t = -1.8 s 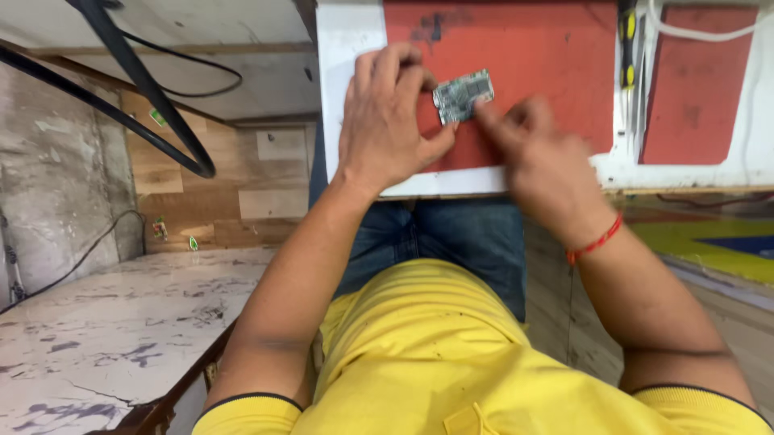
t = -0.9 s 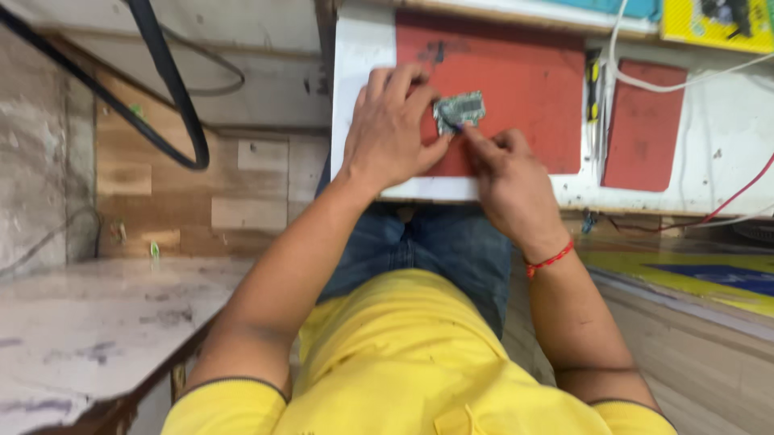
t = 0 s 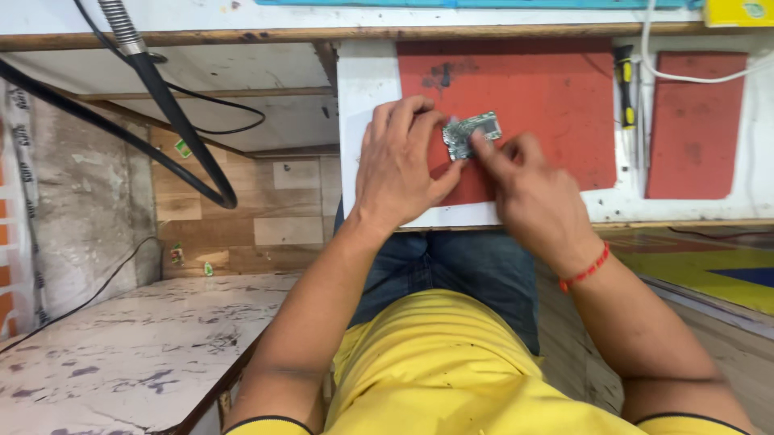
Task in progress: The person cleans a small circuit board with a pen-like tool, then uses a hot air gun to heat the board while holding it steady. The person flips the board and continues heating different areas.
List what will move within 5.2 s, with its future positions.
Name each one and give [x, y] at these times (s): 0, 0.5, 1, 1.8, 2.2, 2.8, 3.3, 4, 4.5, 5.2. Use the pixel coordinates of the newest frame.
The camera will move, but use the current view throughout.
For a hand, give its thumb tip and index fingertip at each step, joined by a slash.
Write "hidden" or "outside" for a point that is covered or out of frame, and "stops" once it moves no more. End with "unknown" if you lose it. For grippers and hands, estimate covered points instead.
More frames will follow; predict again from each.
small green circuit board: [472, 134] [475, 142] [450, 161] stops
small purple cleaning brush: [469, 133] [472, 151] [443, 174] [478, 150] [455, 175] [468, 161] [452, 168] [462, 145] [459, 168] [456, 168]
left hand: [459, 166]/[442, 121] [466, 171]/[439, 130] [440, 187]/[414, 154] [447, 193]/[425, 154] [444, 188]/[423, 151] [443, 190]/[424, 155] [443, 192]/[425, 150] [445, 188]/[426, 153] [446, 186]/[425, 151] [446, 192]/[427, 156]
right hand: [507, 174]/[479, 137] [508, 186]/[488, 145] [493, 206]/[462, 168] [507, 200]/[473, 161] [504, 202]/[472, 168] [506, 206]/[468, 166] [498, 206]/[461, 165] [495, 194]/[467, 151] [509, 202]/[474, 157] [502, 202]/[469, 156]

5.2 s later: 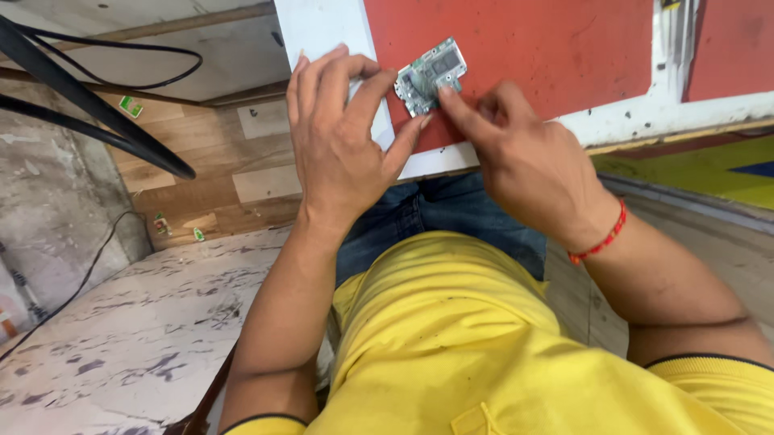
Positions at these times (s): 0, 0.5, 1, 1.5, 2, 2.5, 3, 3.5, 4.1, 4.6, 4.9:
small green circuit board: [431, 76] [412, 90] [415, 88] [433, 42] [439, 47] [442, 63] [438, 69] stops
small purple cleaning brush: [434, 88] [423, 101] [417, 112] [450, 38] [435, 54] [438, 81] [449, 62] [434, 80] [463, 61] [434, 88] [436, 87]
left hand: [425, 122]/[396, 78] [416, 126]/[388, 79] [408, 127]/[386, 89] [420, 89]/[393, 37] [431, 95]/[394, 50] [433, 101]/[398, 54] [431, 106]/[393, 64] [430, 114]/[392, 68] stops
right hand: [494, 125]/[449, 70] [481, 140]/[446, 98] [485, 152]/[437, 108] [505, 98]/[457, 47] [493, 93]/[457, 45] [504, 116]/[464, 67] [508, 110]/[470, 59] [481, 117]/[444, 77] [507, 130]/[462, 86] [487, 124]/[448, 75] [494, 129]/[462, 79]

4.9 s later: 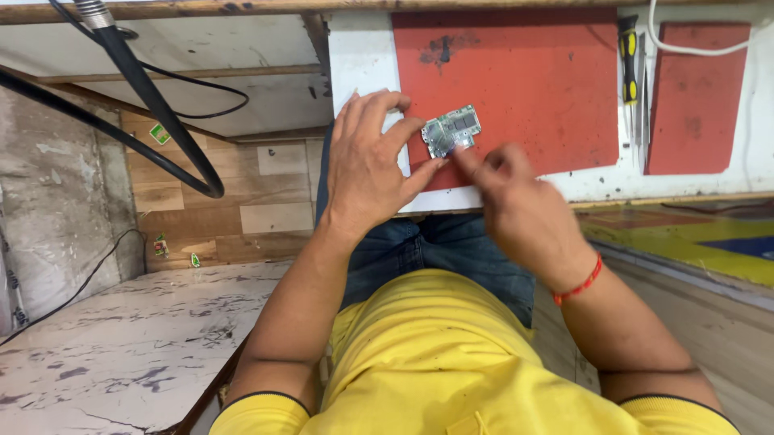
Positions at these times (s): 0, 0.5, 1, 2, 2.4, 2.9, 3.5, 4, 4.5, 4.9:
small purple cleaning brush: [449, 145] [446, 146] [448, 134] [456, 135] [432, 155] [430, 152] [473, 111] [450, 128] [437, 133] [464, 125]
left hand: [438, 163]/[419, 125] [436, 165]/[420, 124] [428, 167]/[413, 129] [427, 165]/[413, 126] [428, 164]/[411, 125] [432, 165]/[412, 120] [435, 166]/[414, 128] [432, 166]/[413, 125] [431, 164]/[415, 108] [438, 168]/[426, 120]
right hand: [494, 184]/[470, 141] [484, 180]/[463, 142] [482, 182]/[459, 137] [487, 181]/[464, 133] [474, 195]/[442, 155] [485, 181]/[453, 140] [502, 171]/[477, 131] [491, 169]/[462, 134] [482, 172]/[449, 131] [494, 178]/[470, 137]

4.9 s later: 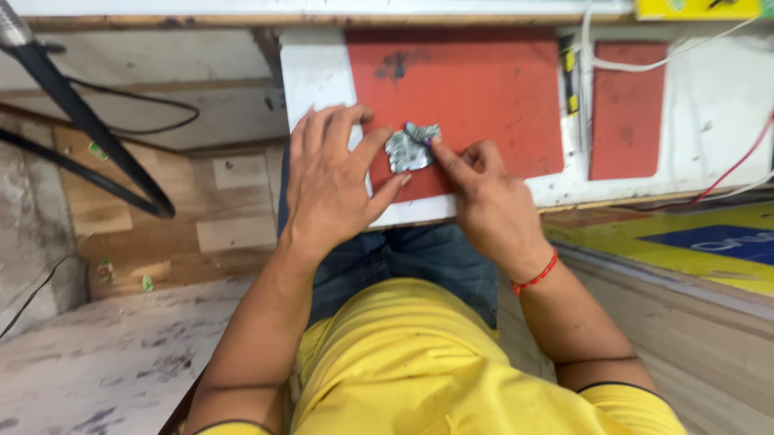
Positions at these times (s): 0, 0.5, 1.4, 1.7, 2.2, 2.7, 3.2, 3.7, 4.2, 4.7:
left hand: [401, 180]/[387, 134] [398, 176]/[372, 140] [398, 177]/[371, 142] [398, 178]/[373, 141] [397, 178]/[373, 142] [398, 177]/[374, 137] [397, 177]/[376, 140] [396, 174]/[368, 143] stops

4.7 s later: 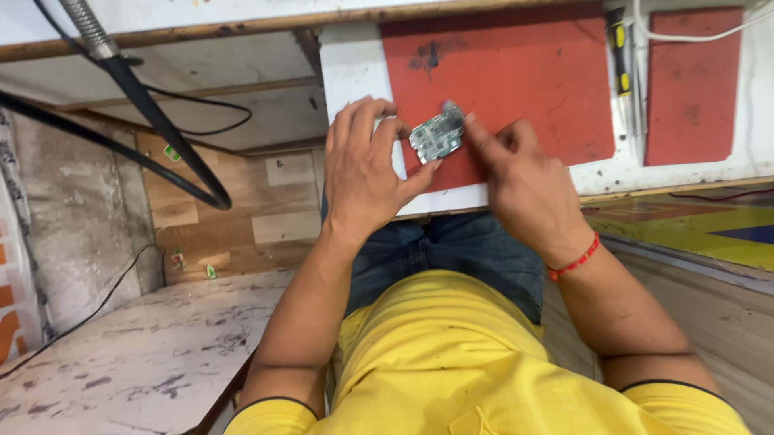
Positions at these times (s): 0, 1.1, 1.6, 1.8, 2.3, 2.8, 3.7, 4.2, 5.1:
small purple cleaning brush: [458, 116] [435, 157] [441, 135] [452, 114] [448, 118] [443, 118] [452, 130] [445, 120] [460, 136]
left hand: [430, 165]/[403, 136] [437, 162]/[405, 127] [431, 155]/[405, 107] [428, 170]/[404, 137] [429, 165]/[402, 133] [429, 168]/[403, 136] [426, 171]/[402, 139] [428, 169]/[401, 133] [433, 173]/[409, 136]
right hand: [491, 170]/[461, 127] [489, 179]/[452, 152] [486, 165]/[453, 122] [487, 167]/[459, 126] [483, 165]/[456, 126] [479, 164]/[453, 125] [489, 178]/[457, 138] [487, 171]/[454, 133] [500, 177]/[473, 136]

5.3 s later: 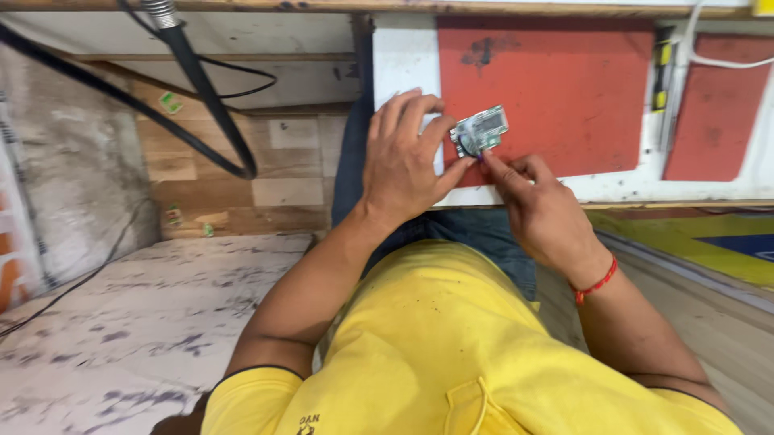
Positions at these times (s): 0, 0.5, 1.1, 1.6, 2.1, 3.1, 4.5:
small green circuit board: [479, 130] [480, 115] [481, 111] [481, 110] [481, 112] [479, 113] [479, 104]
small purple cleaning brush: [476, 151] [485, 123] [491, 101] [503, 81] [501, 84] [491, 108] [496, 75]
left hand: [466, 161]/[451, 121] [474, 150]/[450, 99] [472, 147]/[453, 100] [470, 144]/[450, 103] [470, 146]/[452, 109] [467, 148]/[448, 114] [467, 137]/[449, 96]
right hand: [518, 183]/[496, 142] [541, 156]/[501, 115] [523, 156]/[489, 117] [534, 141]/[502, 99] [531, 138]/[502, 97] [527, 155]/[497, 109] [527, 129]/[502, 86]

